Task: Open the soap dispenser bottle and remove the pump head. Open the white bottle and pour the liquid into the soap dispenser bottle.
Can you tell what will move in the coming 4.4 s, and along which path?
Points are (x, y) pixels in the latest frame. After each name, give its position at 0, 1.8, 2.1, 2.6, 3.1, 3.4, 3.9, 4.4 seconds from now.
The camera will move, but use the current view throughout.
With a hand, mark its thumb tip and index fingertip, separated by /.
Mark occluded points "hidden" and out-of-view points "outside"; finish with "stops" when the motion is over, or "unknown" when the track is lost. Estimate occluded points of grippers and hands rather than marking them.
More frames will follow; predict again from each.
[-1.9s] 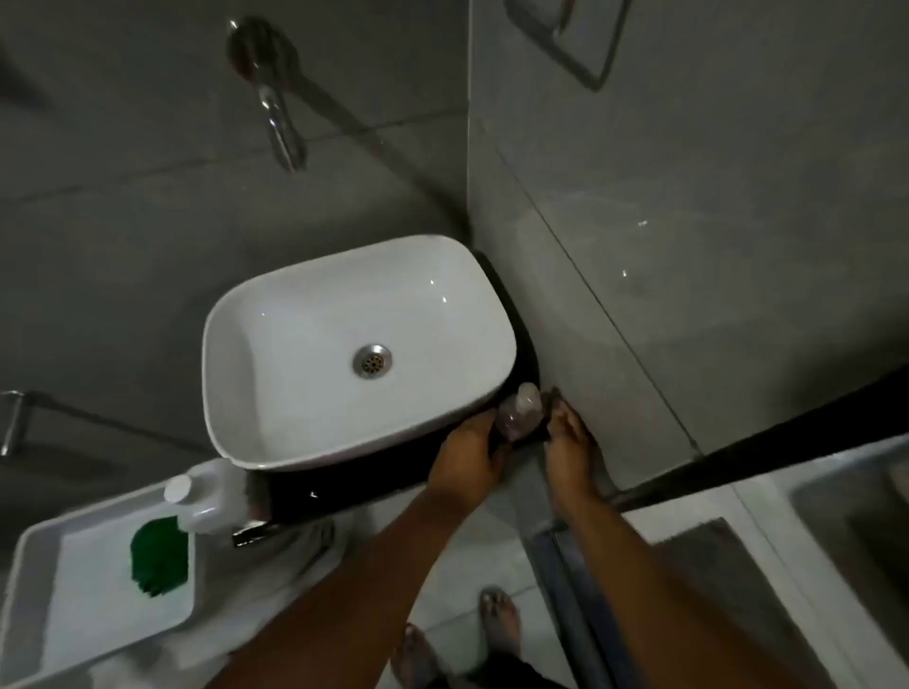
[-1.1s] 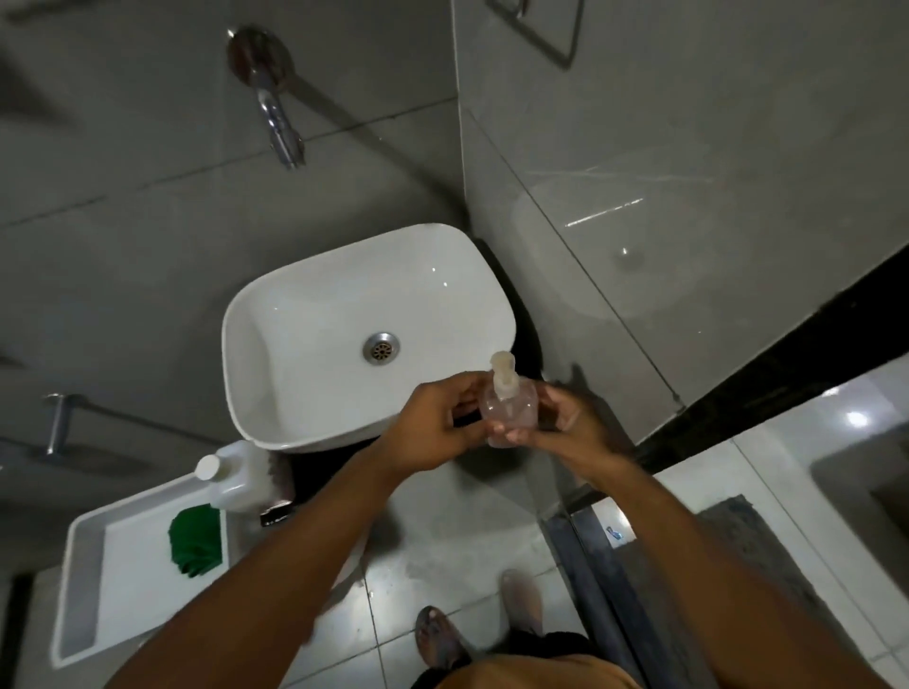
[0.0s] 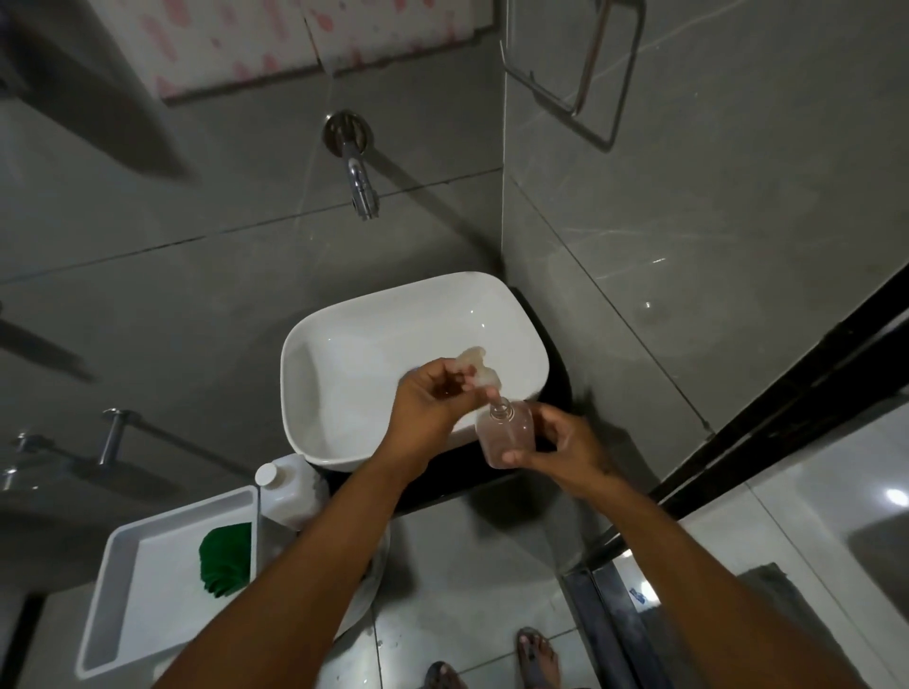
clear pink soap dispenser bottle: (506, 433) (536, 456) (532, 454) (527, 455) (531, 446) (535, 426) (545, 424) (533, 429)
soap pump head with tube: (480, 372) (426, 473) (427, 477) stops
left hand: (491, 396)/(478, 382) (430, 472)/(430, 475) (430, 473)/(435, 476) (436, 475)/(440, 480) (486, 481)/(480, 473) (522, 448)/(523, 432) (531, 448)/(531, 440) (357, 569)/(342, 556)
right hand: (500, 461)/(507, 406) (551, 494)/(542, 443) (546, 488)/(539, 440) (543, 488)/(535, 440) (539, 478)/(536, 433) (542, 455)/(544, 407) (556, 454)/(561, 411) (452, 503)/(450, 497)

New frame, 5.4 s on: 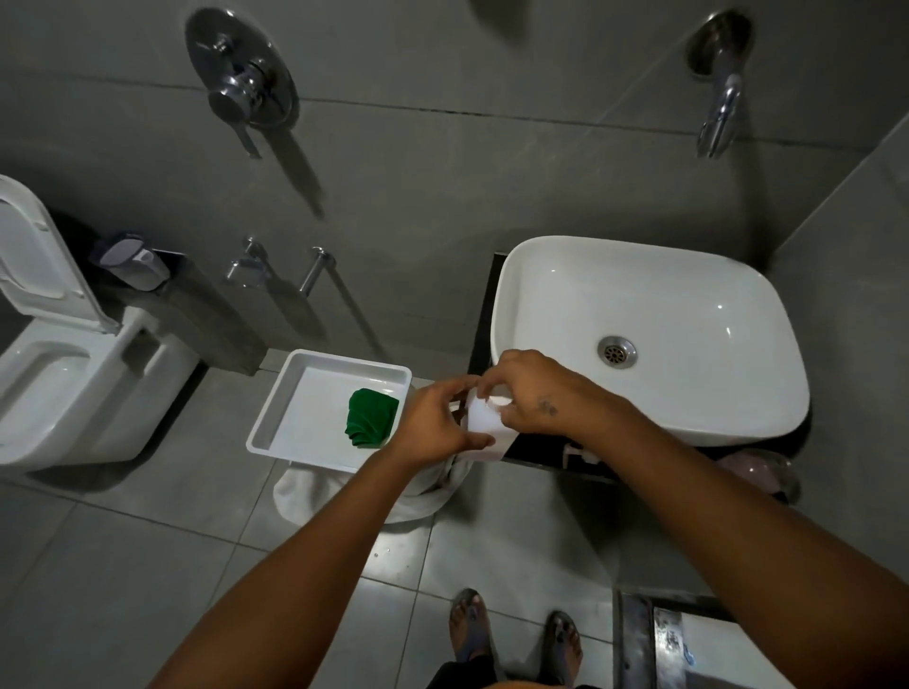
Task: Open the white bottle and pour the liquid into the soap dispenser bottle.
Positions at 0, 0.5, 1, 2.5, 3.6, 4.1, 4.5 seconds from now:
clear pink soap dispenser bottle: (758, 473) (758, 473) (758, 473) (758, 473) (750, 474) (743, 459) (728, 457)
white refill bottle: (487, 423) (495, 426) (501, 432) (453, 456) (587, 421) (648, 389) (628, 373)
small white bottle cap: (498, 391) (509, 398) (516, 408) (526, 433) hidden (584, 449) (584, 449)
left hand: (495, 445)/(487, 384) (500, 450)/(485, 387) (508, 461)/(491, 394) (455, 484)/(445, 423) (587, 457)/(586, 381) (640, 425)/(675, 347) (635, 417)/(683, 347)
right hand: (498, 418)/(480, 391) (504, 416)/(488, 380) (513, 439)/(492, 374) (518, 445)/(525, 432) (712, 486)/(771, 447) (706, 488)/(767, 421) (694, 482)/(741, 414)

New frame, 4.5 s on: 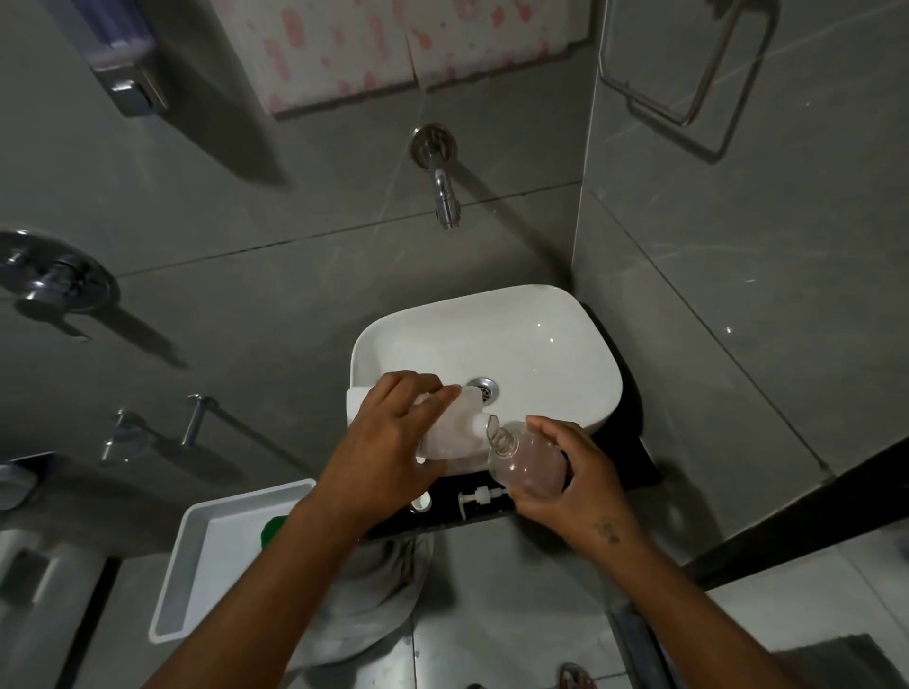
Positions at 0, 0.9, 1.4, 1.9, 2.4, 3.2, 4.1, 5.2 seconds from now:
white refill bottle: (426, 422) (407, 403) (408, 400) (405, 396) stops
left hand: (444, 457)/(450, 386) (429, 449)/(453, 381) (429, 445)/(455, 379) (425, 442)/(453, 374) stops

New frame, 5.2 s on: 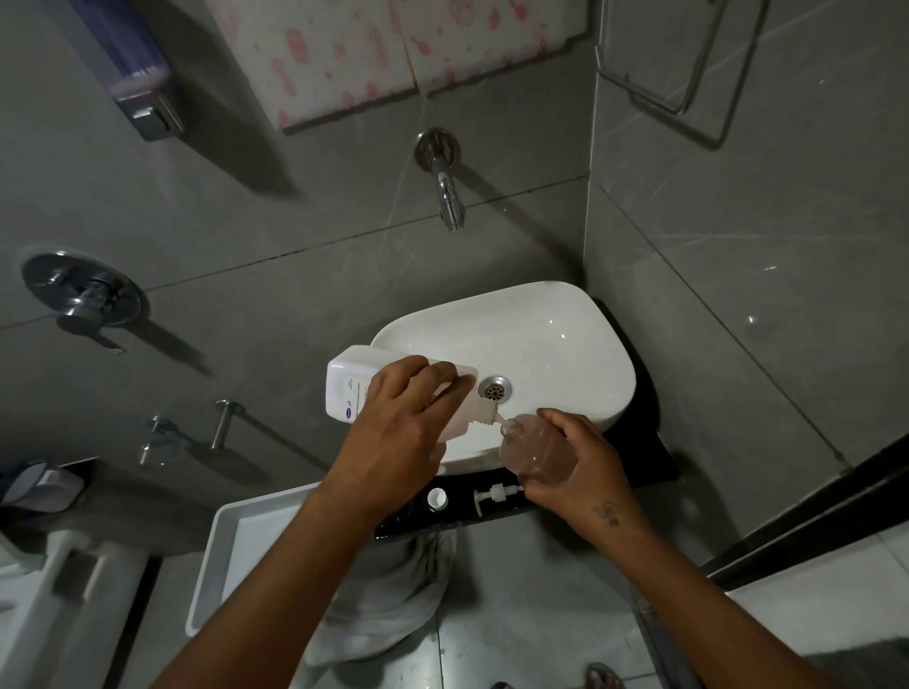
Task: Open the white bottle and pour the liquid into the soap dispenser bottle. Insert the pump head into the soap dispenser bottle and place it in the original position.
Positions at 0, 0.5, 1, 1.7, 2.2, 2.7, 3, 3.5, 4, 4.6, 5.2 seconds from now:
clear pink soap dispenser bottle: (537, 449) (537, 449) (535, 452) (541, 453) (581, 457) (562, 464) (565, 460) (571, 462) (600, 460) (580, 469) (572, 472)
soap pump head with tube: (497, 493) (497, 493) (497, 493) (497, 493) (497, 493) (497, 493) (497, 493) (497, 493) (510, 501) (489, 419) (549, 433)
white refill bottle: (406, 393) (409, 394) (410, 398) (442, 427) (386, 462) (376, 490) (382, 491) (393, 490) stops
left hand: (429, 439)/(455, 374) (433, 443)/(457, 377) (435, 448)/(459, 383) (472, 459)/(469, 393) (417, 463)/(379, 432) (402, 489)/(360, 486) (412, 495)/(366, 492) (501, 541)/(491, 510) (501, 511)/(501, 501) (486, 434)/(500, 406) (562, 456)/(568, 424)
right hand: (519, 485)/(533, 413) (517, 488)/(532, 412) (518, 492)/(533, 415) (520, 493)/(536, 420) (561, 490)/(583, 432) (543, 499)/(565, 436) (549, 493)/(570, 431) (553, 493)/(577, 432) (582, 491)/(604, 431) (561, 504)/(582, 440) (543, 501)/(570, 442)

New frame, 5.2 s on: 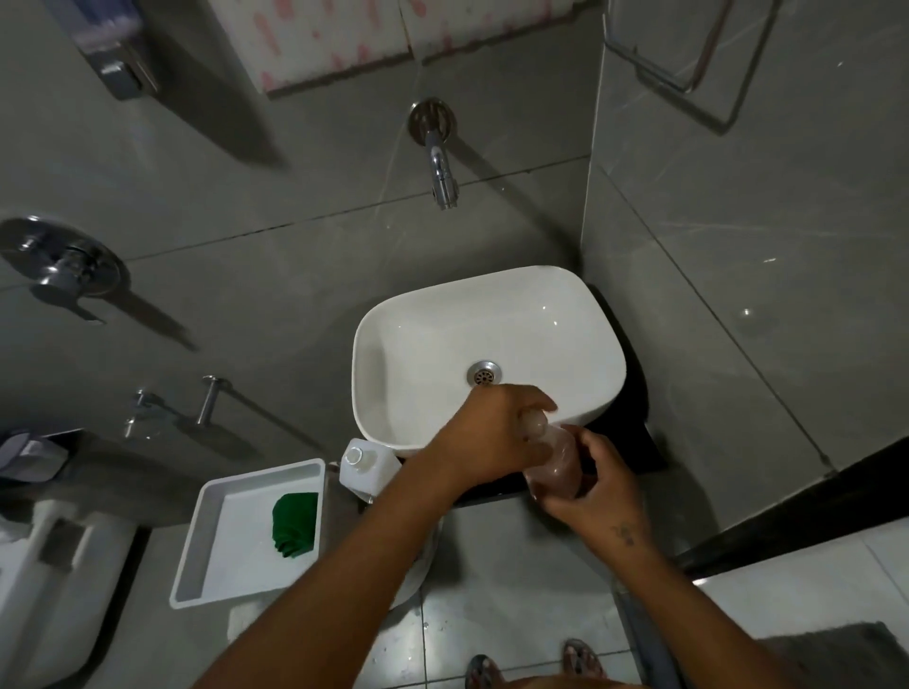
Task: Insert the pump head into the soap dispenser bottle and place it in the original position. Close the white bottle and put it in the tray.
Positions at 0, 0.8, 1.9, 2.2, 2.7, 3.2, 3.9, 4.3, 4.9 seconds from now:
clear pink soap dispenser bottle: (555, 463) (555, 447) (573, 482) (584, 458) (622, 442) (627, 436) (624, 436) (623, 437) (617, 435)
soap pump head with tube: (534, 423) (544, 403) (554, 431) (549, 426) (629, 433) (629, 425) (635, 416) stops
left hand: (546, 447)/(553, 415) (553, 428)/(549, 406) (546, 488)/(574, 419) (575, 484)/(575, 430) (628, 449)/(622, 442) (634, 448)/(627, 424) (623, 444)/(619, 421) (621, 463)/(603, 429) (399, 500)/(351, 500)
right hand: (525, 492)/(555, 433) (529, 475)/(557, 415) (578, 504)/(566, 424) (596, 480)/(591, 430) (643, 447)/(643, 436) (648, 442)/(648, 427) (638, 417)/(639, 417) (644, 432)/(663, 410) (429, 500)/(439, 479)

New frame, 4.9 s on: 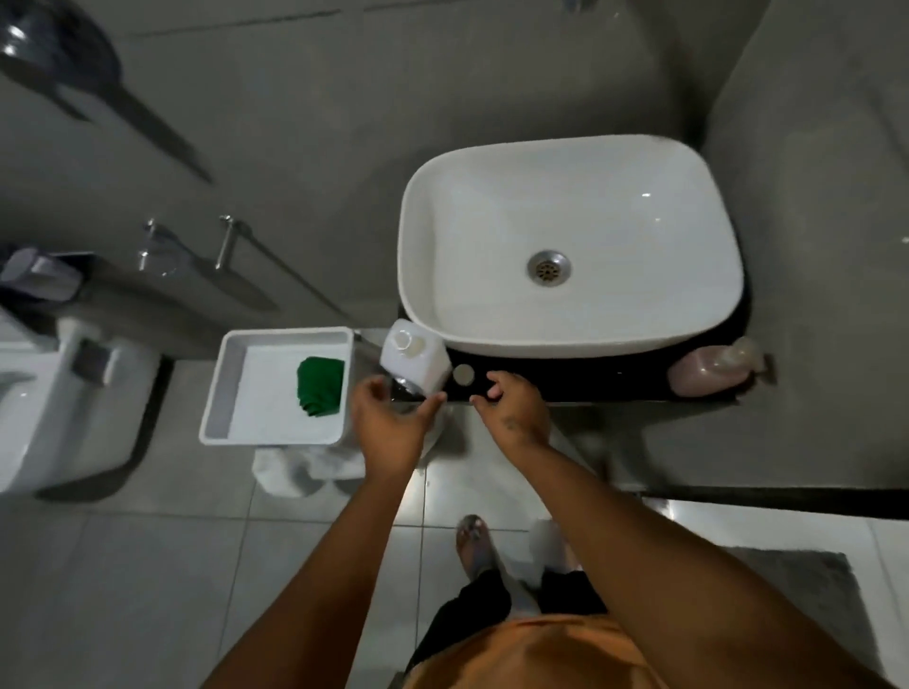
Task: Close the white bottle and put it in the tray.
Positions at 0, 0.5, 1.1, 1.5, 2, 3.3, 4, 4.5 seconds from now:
white refill bottle: (416, 357) (410, 356) (515, 382) (551, 373) (552, 364) (540, 358) (254, 396) (224, 401)
small white bottle cap: (463, 375) (463, 382) (540, 366) (584, 350) (585, 340) (546, 321) (234, 377) (208, 393)
left hand: (444, 393)/(390, 384) (430, 383)/(390, 345) (525, 418)/(507, 355) (570, 410)/(548, 351) (575, 400)/(543, 342) (574, 387)/(524, 336) (247, 421)/(228, 399) (215, 417)/(201, 407)
right hand: (471, 396)/(484, 376) (450, 393)/(466, 381) (557, 382)/(526, 357) (566, 360)/(574, 343) (569, 352)/(605, 353) (582, 303)/(581, 315) (262, 369)/(259, 373) (234, 385)/(226, 385)

